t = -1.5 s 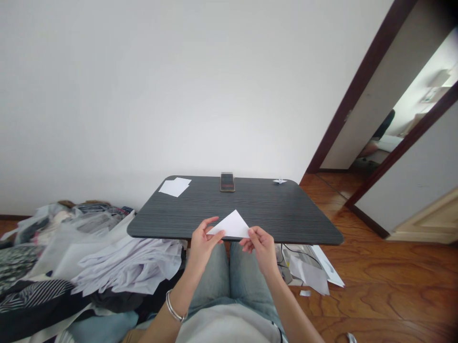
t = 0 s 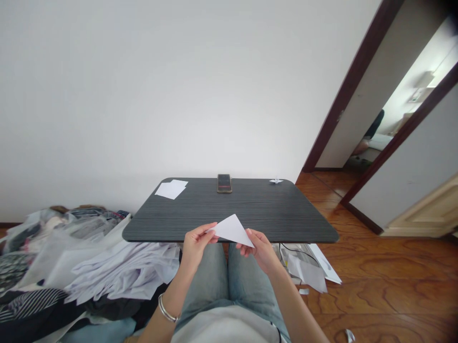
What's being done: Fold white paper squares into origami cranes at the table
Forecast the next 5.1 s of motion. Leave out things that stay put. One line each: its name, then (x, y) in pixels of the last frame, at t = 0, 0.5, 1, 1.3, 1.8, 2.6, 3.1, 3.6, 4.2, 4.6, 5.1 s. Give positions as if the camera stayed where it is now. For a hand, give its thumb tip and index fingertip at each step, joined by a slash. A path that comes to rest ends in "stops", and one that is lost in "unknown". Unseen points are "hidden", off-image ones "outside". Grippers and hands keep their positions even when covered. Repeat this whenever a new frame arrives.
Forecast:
folded white paper square: (233, 230) (233, 231) (234, 239) (234, 230) (232, 232) (231, 229) (230, 229) (228, 228) (231, 237) (232, 238) (231, 229)
left hand: (216, 231)/(216, 223) (217, 232)/(217, 224) (220, 234)/(220, 223) (230, 237)/(225, 217) (233, 234)/(225, 214) (220, 229)/(217, 214) (214, 227)/(209, 213) (214, 225)/(208, 211) (219, 251)/(222, 235) (220, 245)/(218, 246) (223, 240)/(216, 241)
right hand: (247, 230)/(239, 240) (247, 231)/(241, 243) (237, 239)/(242, 244) (238, 232)/(239, 238) (234, 235)/(235, 238) (240, 232)/(247, 222) (246, 227)/(247, 222) (248, 232)/(240, 230) (243, 244)/(240, 239) (242, 249)/(242, 248) (243, 241)/(246, 248)

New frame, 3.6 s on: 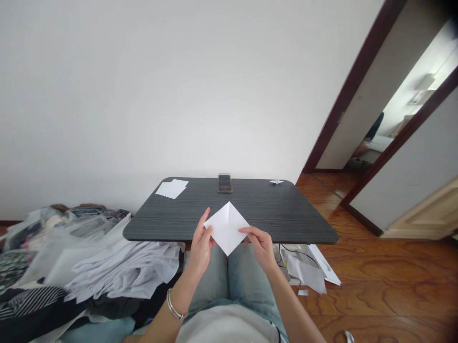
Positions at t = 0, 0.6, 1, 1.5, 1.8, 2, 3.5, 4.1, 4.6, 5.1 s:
folded white paper square: (228, 228) (232, 237) (232, 238) (232, 228) (234, 229) (233, 230) (230, 233) (226, 232) (221, 231) (221, 230)
left hand: (214, 225)/(208, 211) (219, 251)/(222, 235) (220, 245)/(218, 246) (223, 240)/(216, 241) (224, 241)/(219, 242) (223, 236)/(217, 242) (232, 237)/(228, 236) (235, 238)/(229, 231) (230, 236)/(224, 227) (229, 236)/(225, 228)
right hand: (248, 233)/(240, 231) (243, 244)/(240, 240) (242, 249)/(242, 248) (243, 241)/(246, 248) (243, 240)/(247, 249) (244, 238)/(247, 249) (242, 237)/(248, 231) (241, 238)/(241, 245) (245, 238)/(245, 239) (247, 237)/(245, 242)

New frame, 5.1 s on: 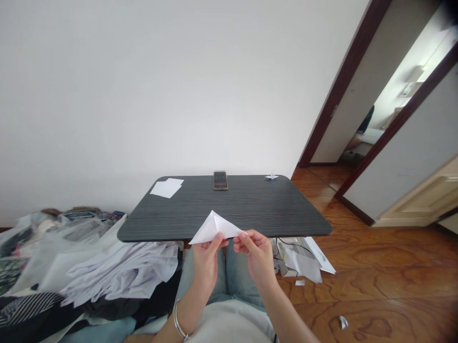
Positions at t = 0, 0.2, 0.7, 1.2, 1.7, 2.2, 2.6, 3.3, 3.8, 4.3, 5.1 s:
folded white paper square: (215, 227) (215, 226) (214, 228) (209, 228) (210, 228) (209, 227) (207, 229) (208, 227) (216, 224) (222, 226) (231, 244)
left hand: (223, 233)/(219, 225) (225, 233)/(223, 228) (228, 234)/(224, 231) (229, 233)/(225, 232) (230, 233)/(225, 233) (229, 233)/(224, 230) (228, 233)/(224, 231) (227, 233)/(224, 233) (226, 233)/(212, 217) (214, 237)/(207, 241) (222, 241)/(214, 236)
right hand: (241, 233)/(239, 238) (241, 233)/(239, 238) (239, 234)/(238, 239) (242, 232)/(236, 239) (241, 233)/(237, 238) (238, 235)/(235, 239) (236, 235)/(237, 239) (237, 237)/(237, 239) (237, 235)/(237, 243) (233, 235)/(232, 234) (231, 237)/(230, 239)

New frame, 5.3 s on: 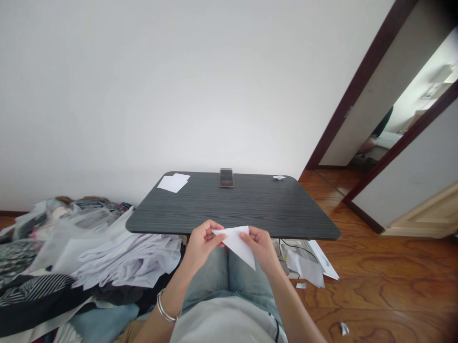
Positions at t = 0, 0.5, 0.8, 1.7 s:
left hand: (228, 235)/(223, 232) (225, 233)/(223, 225) (220, 226)/(216, 221) (216, 227)/(215, 225)

